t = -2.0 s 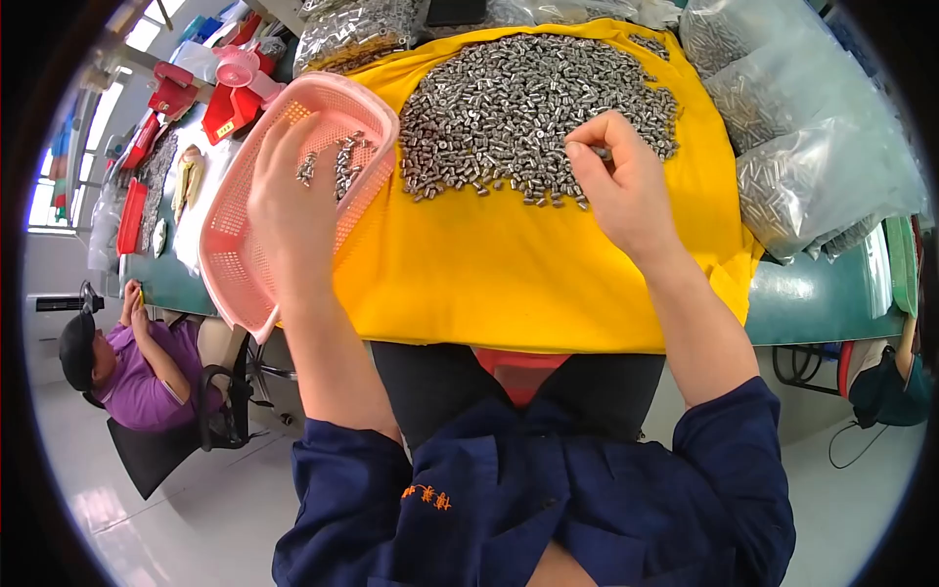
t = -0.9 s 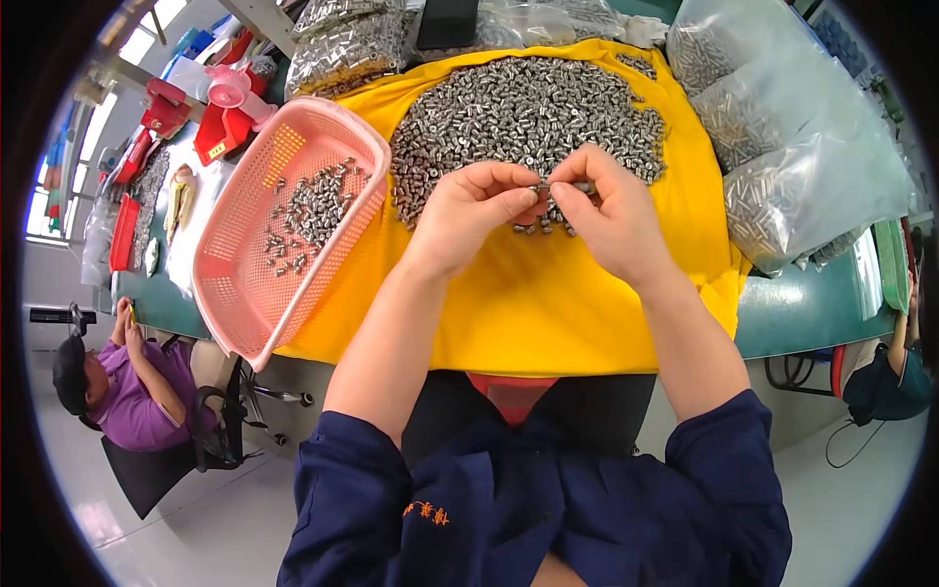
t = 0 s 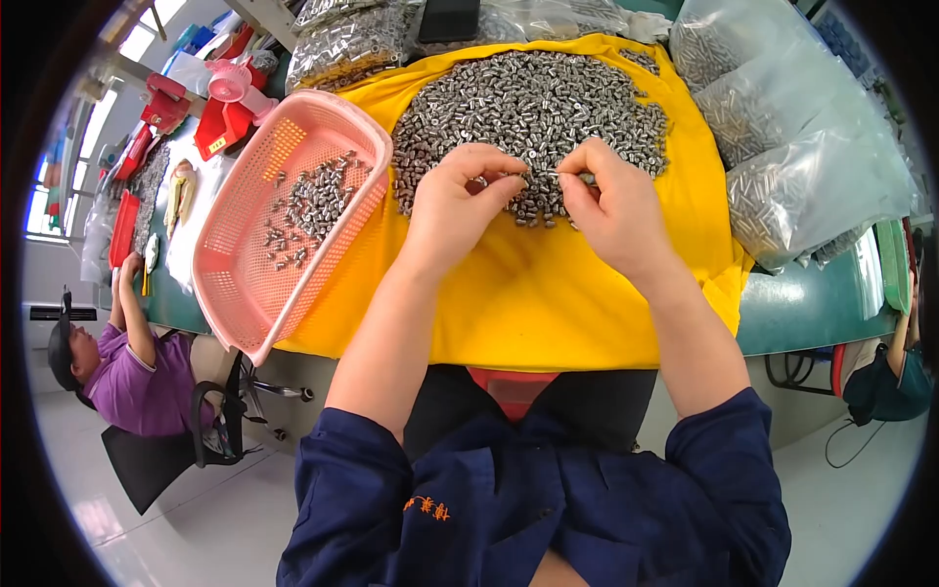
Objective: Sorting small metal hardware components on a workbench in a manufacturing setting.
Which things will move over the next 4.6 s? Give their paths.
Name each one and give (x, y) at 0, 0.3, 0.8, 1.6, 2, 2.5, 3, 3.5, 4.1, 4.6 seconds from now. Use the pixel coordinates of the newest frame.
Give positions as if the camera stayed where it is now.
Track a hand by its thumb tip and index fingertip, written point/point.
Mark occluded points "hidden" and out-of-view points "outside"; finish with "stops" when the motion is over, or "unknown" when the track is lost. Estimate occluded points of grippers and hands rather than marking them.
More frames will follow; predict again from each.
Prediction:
thin metal pin gauge: (574, 176) (573, 180) (570, 184) (604, 157) (594, 163) (575, 176) (552, 195) (567, 182) (564, 189) (597, 166)
small steel sleeve: hidden hidden hidden hidden hidden (529, 184) (536, 194) (530, 182) (535, 187) (511, 171)
left hand: (509, 181)/(516, 166) (514, 180)/(520, 163) (523, 187)/(531, 171) (450, 206)/(452, 183) (514, 229)/(515, 220) (523, 186)/(530, 176) (530, 197)/(535, 185) (515, 182)/(527, 169) (519, 184)/(526, 175) (498, 174)/(504, 164)
right hand: (567, 183)/(572, 176) (561, 182)/(563, 177) (560, 185)/(561, 180) (581, 154)/(581, 153) (572, 161)/(572, 160) (564, 176)/(565, 171) (551, 197)/(555, 194) (555, 187)/(556, 181) (555, 188)/(555, 187) (573, 167)/(574, 163)

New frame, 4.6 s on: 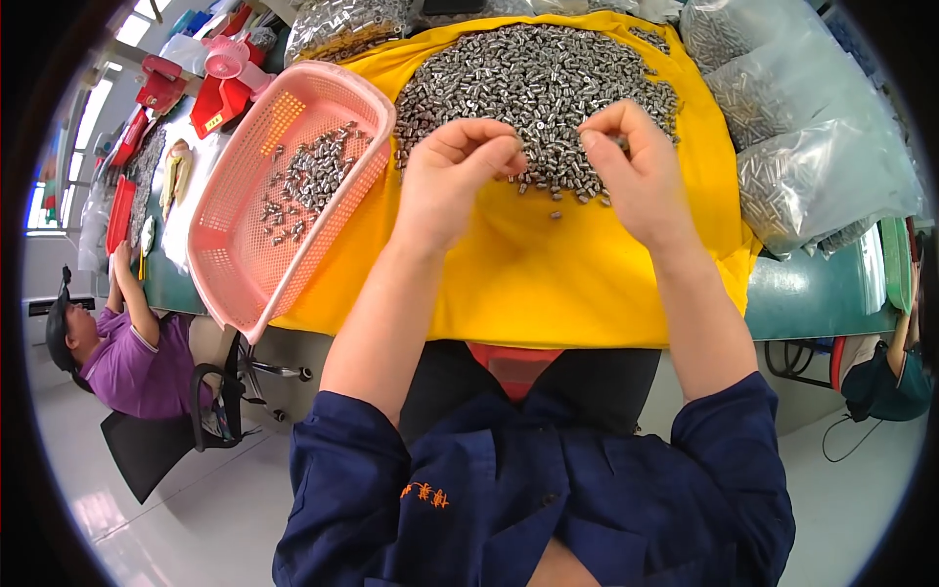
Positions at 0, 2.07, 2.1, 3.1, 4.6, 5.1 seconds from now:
pile of small metal parts: (534, 103) (534, 103) (534, 103) (523, 105) (529, 98) (501, 98)
left hand: (505, 144)/(510, 134) (537, 295)/(535, 285) (536, 297)/(535, 288) (548, 311)/(548, 304) (610, 343)/(620, 332) (394, 210)/(388, 193)
right hand: (583, 138)/(583, 135) (533, 186)/(518, 189) (532, 181)/(515, 182) (458, 94)/(460, 87) (493, 179)/(475, 142) (530, 96)/(520, 83)

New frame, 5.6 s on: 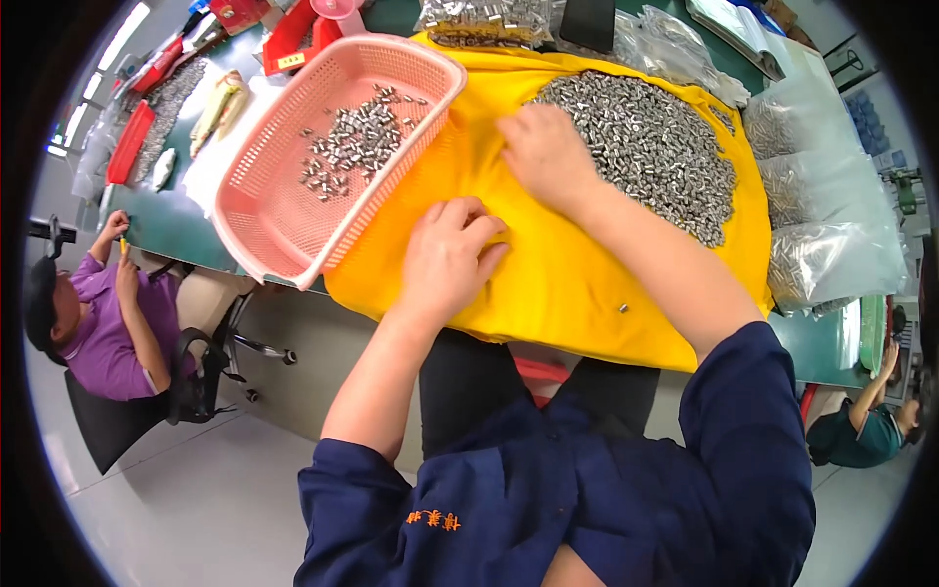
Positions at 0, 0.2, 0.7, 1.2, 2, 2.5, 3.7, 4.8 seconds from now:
thin metal pin gauge: hidden hidden hidden hidden (674, 187) (696, 183) (675, 220) (681, 221)
small steel sleeve: hidden hidden hidden hidden hidden (598, 144) (660, 212) (657, 210)
left hand: (496, 247)/(496, 229) (501, 245)/(498, 226) (495, 246)/(494, 228) (512, 179)/(504, 166) (504, 166)/(494, 159) (587, 137)/(587, 133) (645, 216)/(648, 204) (643, 213)/(646, 199)
right hand: (509, 149)/(503, 125) (576, 110)/(585, 90) (570, 145)/(578, 115) (704, 151)/(692, 135) (671, 190)/(660, 182) (692, 180)/(682, 172) (666, 221)/(673, 216) (674, 219)/(677, 216)

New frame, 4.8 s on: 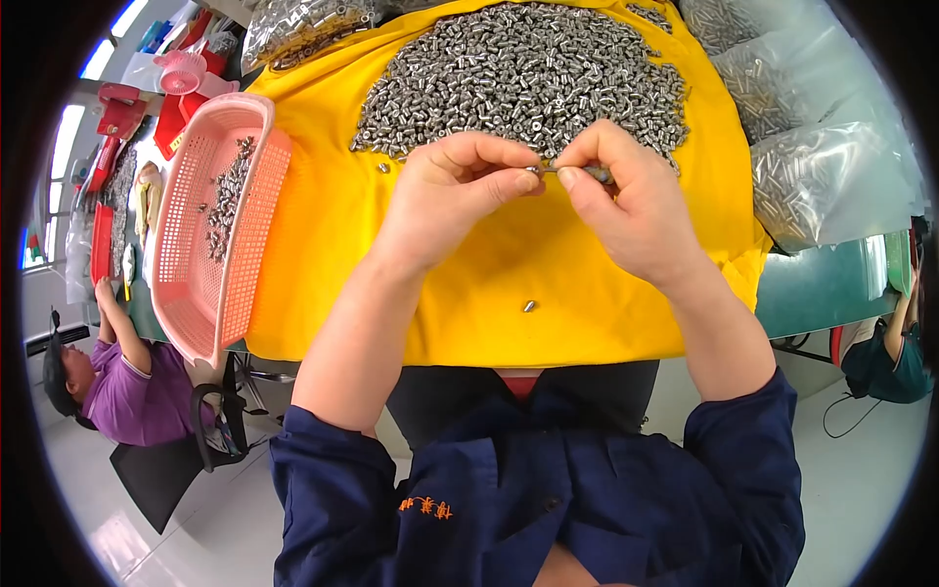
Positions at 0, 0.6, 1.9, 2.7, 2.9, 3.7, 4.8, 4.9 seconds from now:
thin metal pin gauge: (580, 172) (572, 178) (654, 131) (571, 176) (572, 176) (611, 151) (592, 160) (591, 161)
small steel sleeve: (533, 170) (542, 175) (506, 155) (542, 170) (536, 168) (508, 288) stops
left hand: (525, 176)/(528, 155) (533, 181)/(535, 164) (492, 164)/(497, 153) (528, 175)/(533, 162) (522, 174)/(525, 163) (388, 161)/(371, 154) (538, 171)/(547, 146) (536, 172)/(548, 150)
right hand: (566, 173)/(572, 167) (562, 181)/(574, 177) (625, 131)/(627, 125) (568, 180)/(577, 178) (560, 182)/(569, 176) (587, 148)/(590, 147) (576, 163)/(580, 157) (576, 164)/(579, 158)

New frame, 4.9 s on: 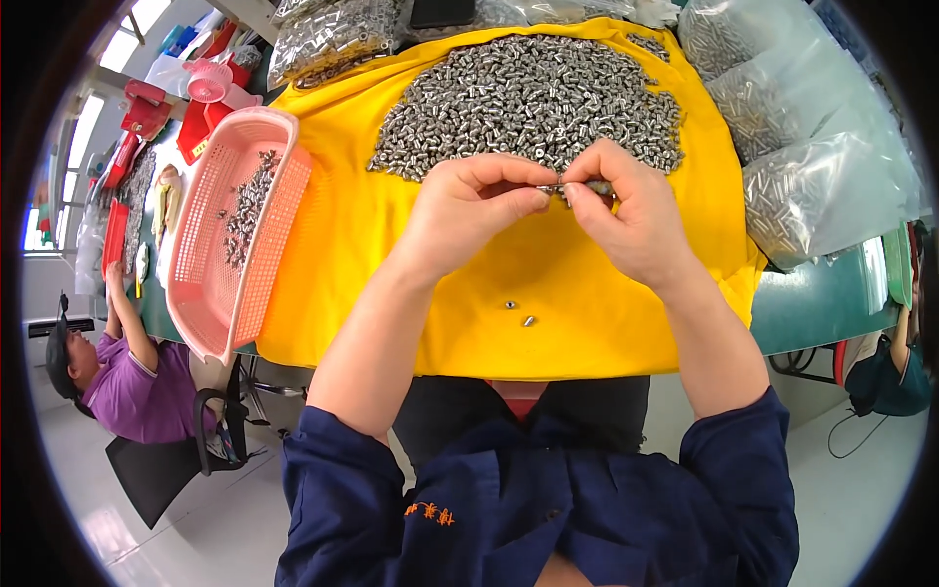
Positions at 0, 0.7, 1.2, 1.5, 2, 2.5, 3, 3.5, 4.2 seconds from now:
thin metal pin gauge: (587, 186) (572, 193) (575, 188) (606, 173) (586, 186) (585, 186) (574, 192) (612, 163) (598, 168)
small steel sleeve: (549, 189) (549, 192) (551, 186) (522, 178) (531, 169) (548, 181) (546, 190) (544, 235) (539, 298)
left hand: (538, 197)/(549, 176) (539, 199)/(545, 183) (542, 192)/(547, 179) (513, 184)/(515, 168) (517, 172)/(529, 158) (531, 183)/(540, 169) (537, 190)/(543, 180) (518, 299)/(525, 289) (507, 214)/(509, 200)
right hand: (573, 189)/(576, 184) (566, 195)/(578, 192) (567, 193)/(576, 187) (592, 175)/(599, 171) (570, 189)/(574, 181) (574, 187)/(573, 181) (565, 195)/(574, 193) (591, 162)/(595, 157) (579, 169)/(586, 163)

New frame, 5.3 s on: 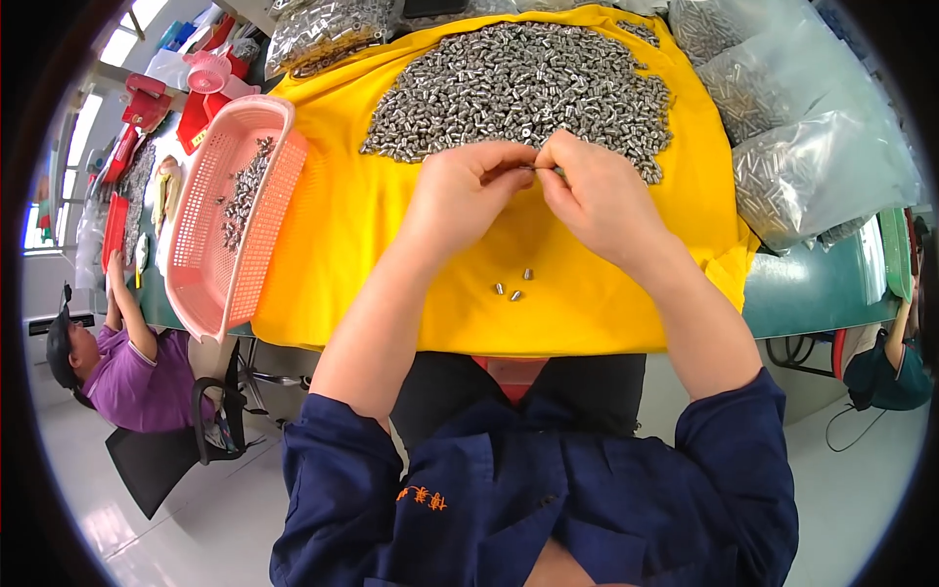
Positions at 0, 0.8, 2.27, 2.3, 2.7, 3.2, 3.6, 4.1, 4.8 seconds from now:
thin metal pin gauge: (552, 170) (568, 161) (589, 138) (589, 138) (582, 148) (560, 163) (590, 156) (591, 151) (569, 162)
small steel sleeve: (530, 167) (531, 159) (529, 265) stops
small steel sleeve: hidden hidden hidden hidden (543, 161) (539, 163) (521, 162) (525, 144) (547, 159)
left hand: (526, 172)/(532, 162) (511, 157)/(525, 144) (523, 180)/(518, 170) (523, 179)/(519, 170) (531, 164)/(536, 151) (529, 170)/(533, 160) (513, 170)/(515, 156) (512, 149)/(520, 135) (530, 156)/(538, 148)
right hand: (545, 170)/(555, 169) (556, 162)/(557, 156) (570, 139)/(573, 135) (569, 141)/(572, 136) (572, 150)/(573, 146) (557, 165)/(562, 162) (576, 153)/(578, 151) (573, 152)/(574, 146) (566, 160)/(568, 160)

